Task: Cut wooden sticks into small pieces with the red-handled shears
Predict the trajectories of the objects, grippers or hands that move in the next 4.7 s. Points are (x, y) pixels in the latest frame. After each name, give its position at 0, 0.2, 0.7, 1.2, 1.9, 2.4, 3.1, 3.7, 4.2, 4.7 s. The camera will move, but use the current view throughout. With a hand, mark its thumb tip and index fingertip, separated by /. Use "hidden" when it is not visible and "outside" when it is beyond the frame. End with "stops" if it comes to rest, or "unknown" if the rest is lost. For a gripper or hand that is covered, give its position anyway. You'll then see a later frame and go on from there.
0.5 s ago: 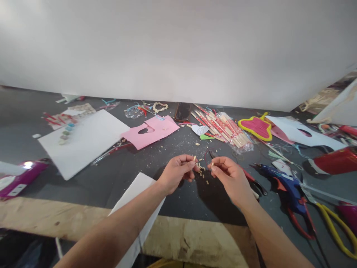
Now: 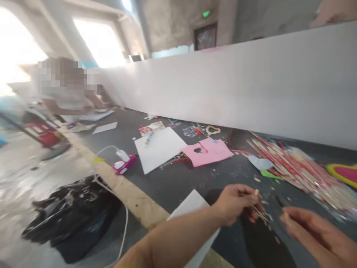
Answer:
small cut wooden stick piece: (257, 193) (256, 191) (247, 185) (247, 186) (247, 185) (247, 186) (258, 197) (276, 223) (279, 228) (278, 228)
small cut wooden stick piece: hidden hidden hidden hidden hidden hidden (267, 229) (281, 227) stops
left hand: (262, 198)/(260, 198) (259, 198)/(259, 198) (252, 189)/(252, 191) (252, 189)/(252, 191) (252, 189)/(252, 192) (253, 191)/(253, 193) (261, 203)/(261, 202) (281, 227)/(279, 230) (284, 232)/(281, 238) (283, 232)/(280, 239)

